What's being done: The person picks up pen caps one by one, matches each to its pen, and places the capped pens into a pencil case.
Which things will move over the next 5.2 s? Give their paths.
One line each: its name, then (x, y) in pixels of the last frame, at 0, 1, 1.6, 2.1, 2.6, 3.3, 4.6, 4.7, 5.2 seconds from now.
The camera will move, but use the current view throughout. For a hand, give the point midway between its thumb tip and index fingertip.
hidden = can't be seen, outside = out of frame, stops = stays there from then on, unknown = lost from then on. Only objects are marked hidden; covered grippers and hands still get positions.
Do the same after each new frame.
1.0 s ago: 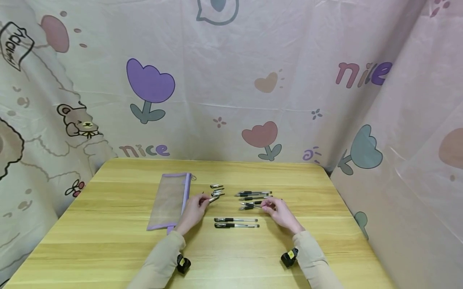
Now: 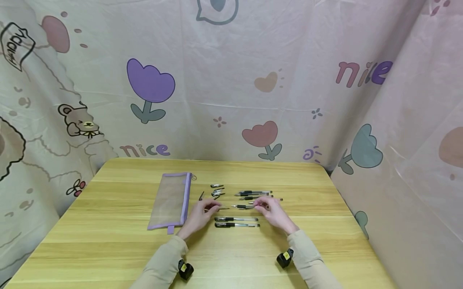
clear gel pen with black grip: (250, 207) (248, 208) (244, 208) (242, 208) (241, 208) (239, 210) (238, 214) stops

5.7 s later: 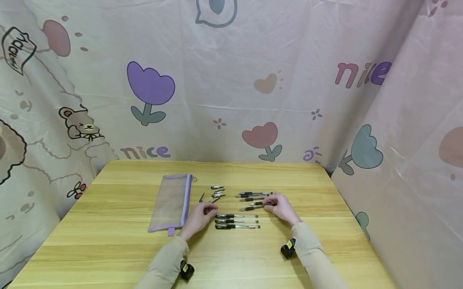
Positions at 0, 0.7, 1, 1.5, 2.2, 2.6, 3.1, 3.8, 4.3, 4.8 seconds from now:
left hand: (212, 213) (212, 214) (211, 214) (209, 212) (203, 204) (206, 201) (208, 203) (208, 203) (208, 203) (211, 205)

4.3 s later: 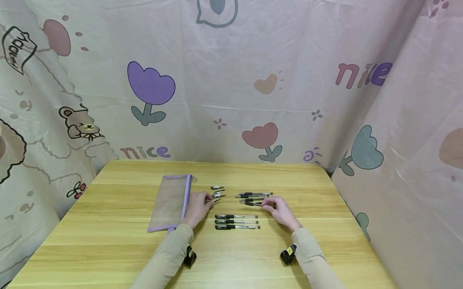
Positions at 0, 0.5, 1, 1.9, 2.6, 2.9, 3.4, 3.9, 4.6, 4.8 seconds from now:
clear gel pen with black grip: (258, 205) (256, 204) (252, 204) (249, 204) (246, 204) (245, 205) (243, 206) stops
clear pen cap with black clip: (216, 202) (219, 204) (223, 205) (227, 205) (229, 206) (228, 206) (227, 206) stops
left hand: (208, 204) (211, 205) (215, 206) (219, 206) (220, 207) (221, 207) (219, 208) stops
right hand: (258, 209) (256, 207) (253, 205) (250, 207) (248, 207) (246, 208) (245, 207) stops

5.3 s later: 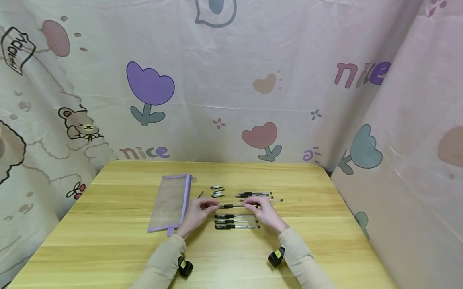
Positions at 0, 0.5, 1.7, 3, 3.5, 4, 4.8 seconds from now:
right hand: (239, 207) (246, 211) (248, 216) (260, 204) (264, 204) stops

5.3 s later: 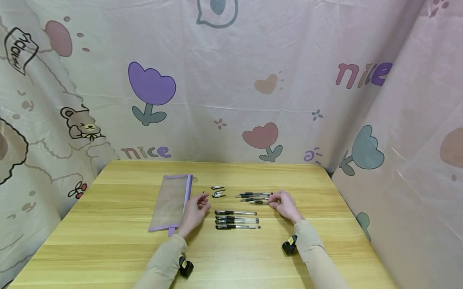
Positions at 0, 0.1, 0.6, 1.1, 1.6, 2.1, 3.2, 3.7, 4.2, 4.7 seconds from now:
clear gel pen with black grip: (267, 202) (266, 202) (265, 202) (264, 202) (263, 201) (263, 201) (263, 201) (263, 200) (261, 199) (257, 199)
left hand: (204, 203) (202, 201) (195, 197) (196, 197) (196, 198) (196, 198) (194, 199) (194, 199) (195, 200) (201, 198)
right hand: (266, 205) (266, 205) (265, 206) (264, 206) (262, 206) (262, 205) (262, 204) (261, 204) (260, 202) (256, 202)

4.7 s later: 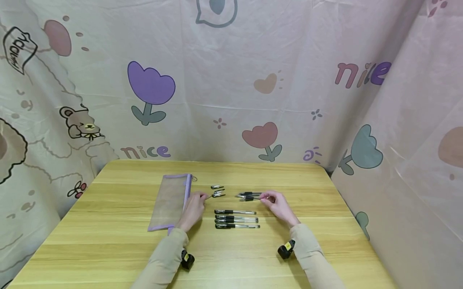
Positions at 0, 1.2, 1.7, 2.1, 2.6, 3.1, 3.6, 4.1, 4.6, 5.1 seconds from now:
clear gel pen with black grip: (257, 198) (249, 199) (248, 199) (246, 199) (244, 200) (243, 200) (242, 201) (241, 201) (240, 201) (237, 201)
clear pen cap with black clip: (208, 197) (225, 199) (227, 199) (227, 199) (227, 200) (227, 200) (226, 201) (225, 201) (224, 201) (221, 201)
left hand: (200, 198) (217, 200) (218, 201) (219, 202) (220, 203) (220, 202) (219, 202) (218, 202) (217, 202) (214, 203)
right hand: (256, 201) (247, 202) (246, 202) (245, 202) (243, 203) (243, 203) (242, 203) (240, 203) (240, 203) (246, 204)

